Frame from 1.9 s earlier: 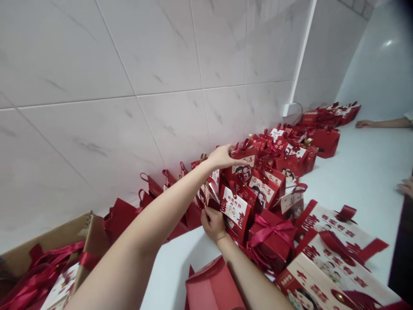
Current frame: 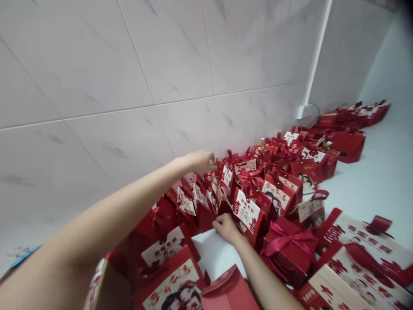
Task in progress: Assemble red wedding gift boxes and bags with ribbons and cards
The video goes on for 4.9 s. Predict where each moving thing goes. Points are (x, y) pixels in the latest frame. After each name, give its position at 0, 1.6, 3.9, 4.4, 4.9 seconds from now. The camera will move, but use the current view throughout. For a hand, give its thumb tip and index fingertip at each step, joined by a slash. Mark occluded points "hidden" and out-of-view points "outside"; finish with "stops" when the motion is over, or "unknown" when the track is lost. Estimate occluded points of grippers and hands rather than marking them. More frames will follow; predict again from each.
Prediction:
left hand: (217, 171)/(212, 166) (238, 157)/(236, 154) unknown
right hand: (208, 221)/(213, 227) (199, 251)/(211, 254) (201, 249)/(200, 258) (203, 254)/(198, 259) (200, 251)/(198, 256)

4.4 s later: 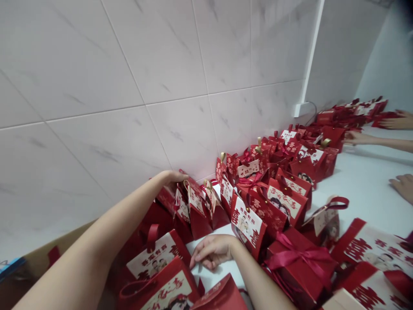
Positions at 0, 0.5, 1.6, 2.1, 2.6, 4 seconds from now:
small red patterned gift bag: hidden hidden hidden (173, 199) (181, 194) (176, 186)

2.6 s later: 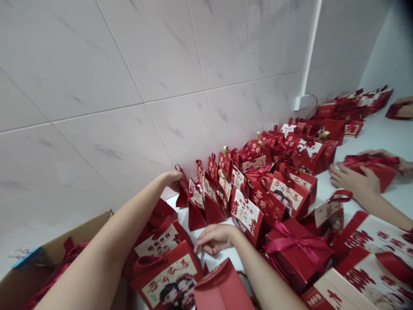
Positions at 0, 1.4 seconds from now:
small red patterned gift bag: (183, 189) (178, 181)

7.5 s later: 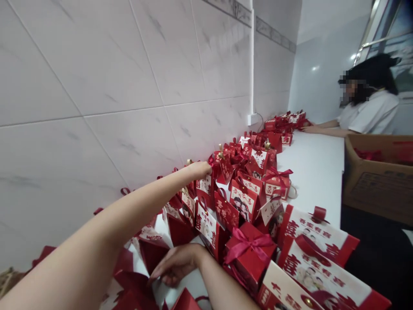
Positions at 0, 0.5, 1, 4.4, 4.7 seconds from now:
red gift bag with white panel: (205, 185) (216, 179) stops
red triangular gift bag: (177, 224) (177, 224) (177, 224) (167, 226) (164, 229)
left hand: (211, 179)/(209, 177) (192, 175)/(207, 169) (209, 181)/(207, 179) (159, 207)/(171, 199) unknown
right hand: (154, 280)/(150, 286) (155, 280)/(147, 290) (154, 282)/(145, 287) (153, 287)/(159, 298) (153, 289)/(159, 300)

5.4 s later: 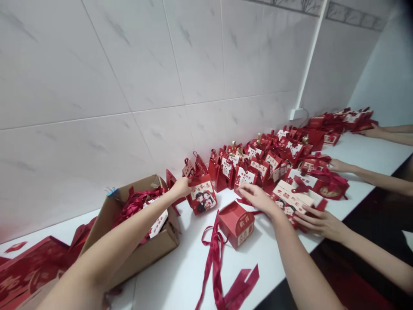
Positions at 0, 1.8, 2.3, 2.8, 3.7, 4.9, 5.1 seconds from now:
red gift bag with cream couple card: (188, 170) (188, 170) (188, 170) (188, 170) (191, 167) (223, 186) (223, 185)
left hand: (196, 188)/(193, 187) (194, 193)/(192, 191) (192, 197)/(192, 194) (193, 197)/(191, 194) (194, 197)/(191, 192) (196, 191)/(191, 189) (196, 191)/(191, 189)
right hand: (238, 191)/(237, 193) (208, 158)/(210, 156) (207, 161)/(210, 159) (199, 159)/(202, 157) (189, 164)/(192, 161) (236, 171)/(233, 172) (229, 171)/(233, 171)

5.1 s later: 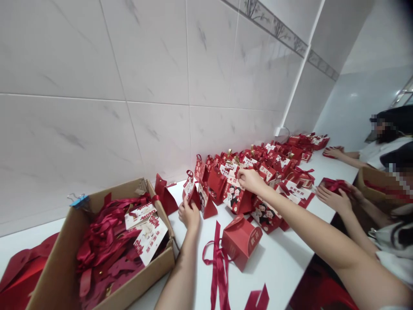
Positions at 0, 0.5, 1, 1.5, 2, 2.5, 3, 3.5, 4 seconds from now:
red gift bag with couple picture: (206, 201) (206, 201) (206, 201) (206, 201) (210, 199) (208, 197) (208, 197) (207, 191) (223, 184)
red gift bag with white panel: (190, 192) (191, 190) (194, 185) (264, 189) (290, 232) (249, 216) (244, 212) stops
red gift bag with cream couple card: (236, 195) (235, 207) (257, 208) stops
left hand: (192, 200)/(186, 198) (193, 200)/(187, 196) (195, 190)/(190, 184) (248, 208)/(248, 203) (215, 190)/(202, 185) (234, 212)/(230, 203) (230, 211)/(228, 208) (214, 197)/(203, 191) (209, 186)/(211, 188)
right hand: (235, 179)/(237, 180) (231, 194)/(233, 191) (248, 199)/(250, 183) (263, 203)/(267, 193) (288, 246)/(289, 238) (252, 227)/(257, 213) (248, 222)/(254, 208) (243, 231)/(253, 217) (288, 248)/(285, 238)

